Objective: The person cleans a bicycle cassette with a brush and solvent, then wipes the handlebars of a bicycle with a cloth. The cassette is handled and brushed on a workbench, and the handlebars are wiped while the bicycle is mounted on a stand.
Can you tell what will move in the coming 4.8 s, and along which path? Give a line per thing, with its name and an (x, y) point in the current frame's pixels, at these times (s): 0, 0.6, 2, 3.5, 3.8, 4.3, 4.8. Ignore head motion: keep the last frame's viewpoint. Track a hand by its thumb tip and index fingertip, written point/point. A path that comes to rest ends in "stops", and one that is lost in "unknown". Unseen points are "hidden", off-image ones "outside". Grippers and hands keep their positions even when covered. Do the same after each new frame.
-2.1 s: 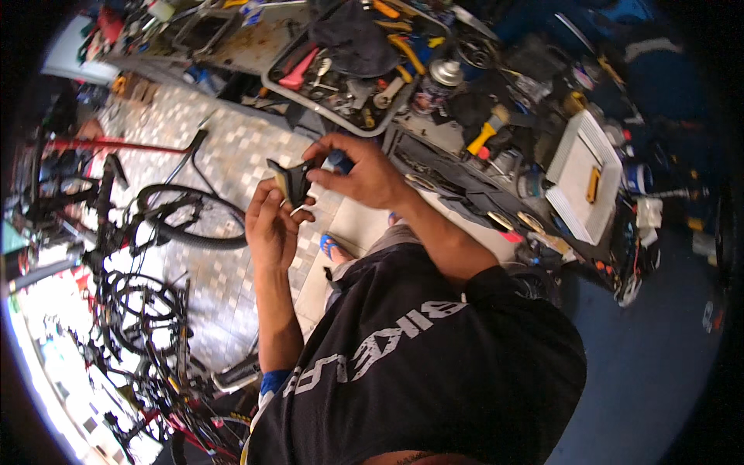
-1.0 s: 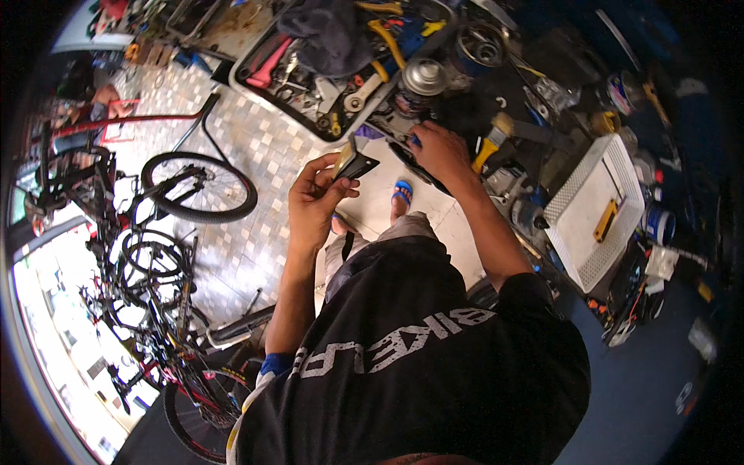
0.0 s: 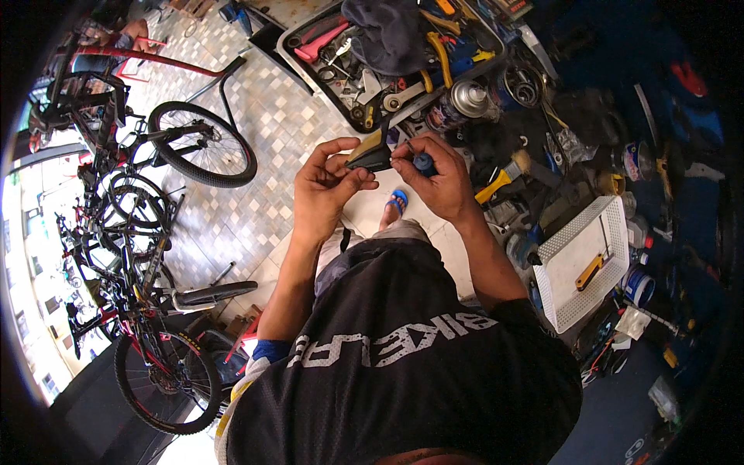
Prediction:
black and gold shifter cover: (372, 151) (351, 146) (114, 167) (112, 152) (107, 147) (108, 138) (107, 139)
blue-handled screwdriver: (423, 164) (404, 155) (128, 167) (133, 155) (126, 143) (108, 144) (108, 144)
black, grey and red bicycle: (93, 126) (93, 126) (93, 126) (82, 185) (85, 183) (88, 177) (89, 176)
left hand: (361, 173)/(354, 142) (341, 169)/(332, 139) (123, 180)/(110, 170) (117, 167)/(103, 158) (116, 159)/(104, 151) (116, 146)/(103, 138) (115, 146)/(101, 140)
right hand: (396, 166)/(401, 151) (375, 164)/(376, 143) (125, 171)/(116, 159) (131, 158)/(123, 147) (129, 153)/(122, 134) (113, 147)/(108, 138) (112, 145)/(108, 137)

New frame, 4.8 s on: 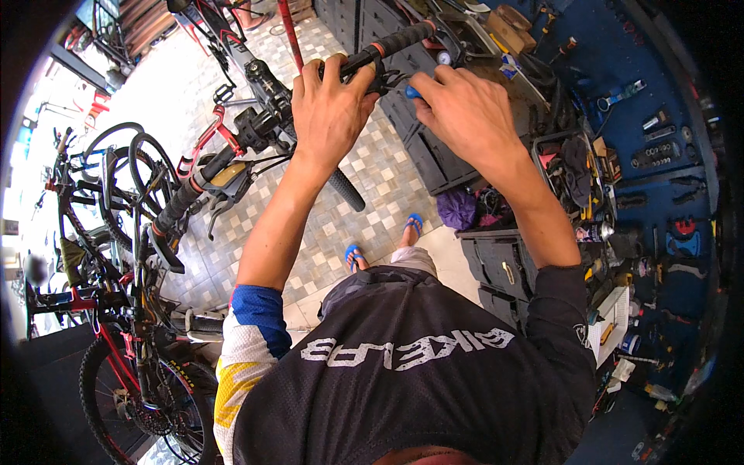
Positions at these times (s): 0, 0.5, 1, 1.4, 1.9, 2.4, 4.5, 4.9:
right hand: (427, 103)/(427, 88) (415, 97)/(413, 85) (413, 84)/(412, 73) (416, 86)/(415, 75) (415, 86)/(415, 76) (412, 79)/(408, 65) (411, 85)/(411, 74) (409, 82)/(414, 74)

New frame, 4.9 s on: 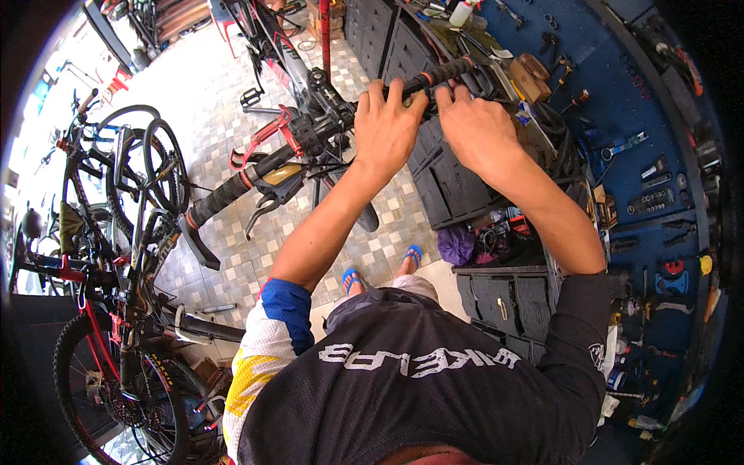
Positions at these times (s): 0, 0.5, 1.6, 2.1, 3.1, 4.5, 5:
blue-handled screwdriver: hidden hidden hidden hidden (451, 111) (434, 111) (430, 110)
left hand: (414, 118)/(421, 95) (415, 114)/(420, 93) (414, 116)/(420, 94) (413, 115)/(420, 93) (325, 145)/(295, 91) (272, 191)/(246, 177) (272, 192)/(246, 178)
right hand: (451, 118)/(455, 111) (451, 113)/(450, 103) (456, 119)/(454, 107) (450, 112)/(450, 102) (465, 120)/(471, 119) (445, 119)/(450, 107) (443, 113)/(442, 102)

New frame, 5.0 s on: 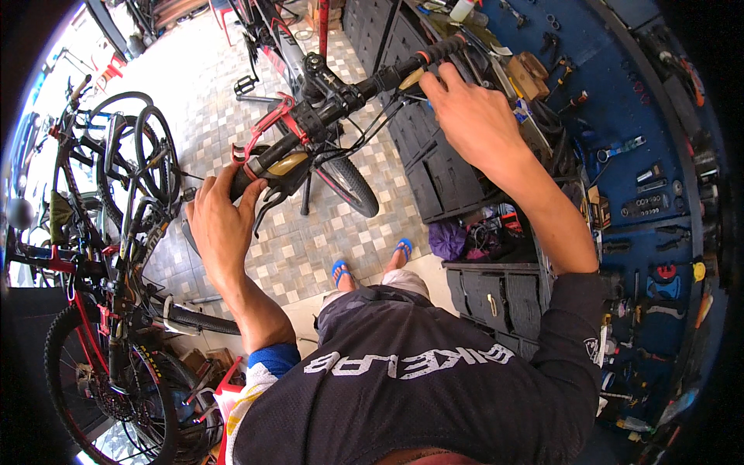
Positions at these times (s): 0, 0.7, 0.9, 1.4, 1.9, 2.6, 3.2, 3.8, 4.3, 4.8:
right hand: (443, 106)/(442, 94) (444, 105)/(445, 92) (435, 91)/(437, 79) (431, 104)/(442, 88) (439, 101)/(443, 90) (433, 94)/(436, 74) (428, 94)/(440, 83) (434, 91)/(444, 82) (442, 99)/(445, 95) (444, 99)/(443, 88)

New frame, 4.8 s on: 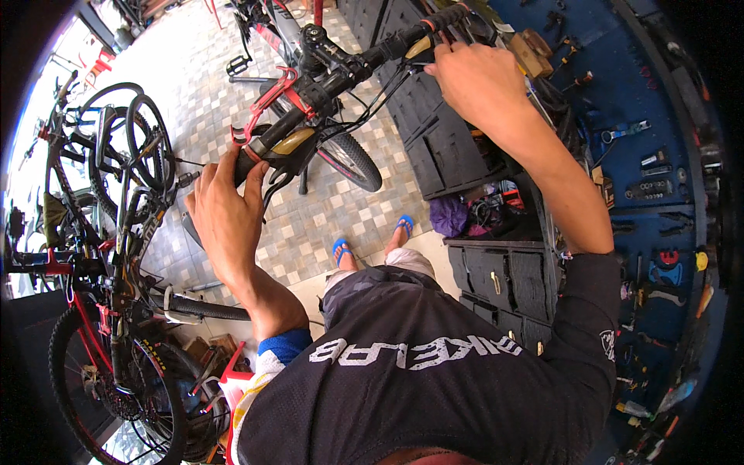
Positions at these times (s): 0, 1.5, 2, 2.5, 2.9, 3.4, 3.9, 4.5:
blue-handled screwdriver: hidden (439, 72) (429, 67) (506, 178) (532, 235) (547, 276) hidden hidden
dark grey cloth: hidden hidden hidden hidden (582, 195) (582, 195) (582, 195) (497, 149)
black, grey and red bicycle: (322, 51) (322, 51) (322, 52) (322, 51) (318, 60) (304, 51) (334, 54) (334, 65)
left hand: (259, 164)/(234, 145) (260, 165)/(235, 148) (259, 167)/(233, 148) (257, 168)/(232, 148) (247, 161)/(224, 143) (242, 155)/(218, 143) (279, 157)/(264, 141) (291, 170)/(268, 145)
right hand: (454, 71)/(453, 60) (443, 73)/(456, 68) (442, 74)/(457, 75) (444, 79)/(443, 66) (417, 92)/(420, 89) (543, 275)/(548, 270) (573, 206)/(587, 197) (539, 160)/(523, 141)

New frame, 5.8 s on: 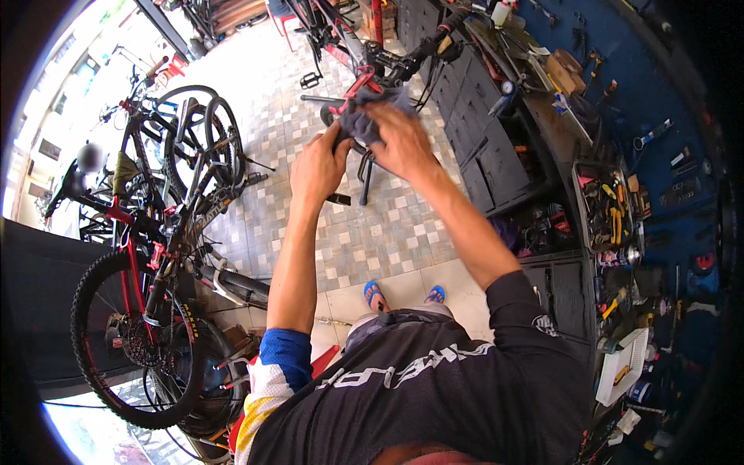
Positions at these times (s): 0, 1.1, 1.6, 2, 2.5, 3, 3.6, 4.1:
dark grey cloth: (374, 114) (428, 142) (398, 129) (389, 117) (392, 143) (396, 113) (376, 122) (388, 134)
black, grey and red bicycle: (372, 58) (368, 72) (380, 68) (376, 66) (369, 70) (388, 55) (367, 66) (373, 72)
left hand: (343, 145)/(335, 129) (284, 117)/(281, 105) (290, 117)/(287, 105) (293, 115)/(289, 105) (280, 127)/(276, 116) (294, 117)/(288, 106) (290, 124)/(283, 114) (293, 128)/(287, 116)
right hand: (359, 144)/(356, 117) (435, 144)/(433, 127) (398, 135)/(398, 129) (371, 118)/(369, 120) (394, 156)/(396, 140) (374, 119)/(368, 111) (370, 101)/(363, 109) (379, 118)/(383, 126)

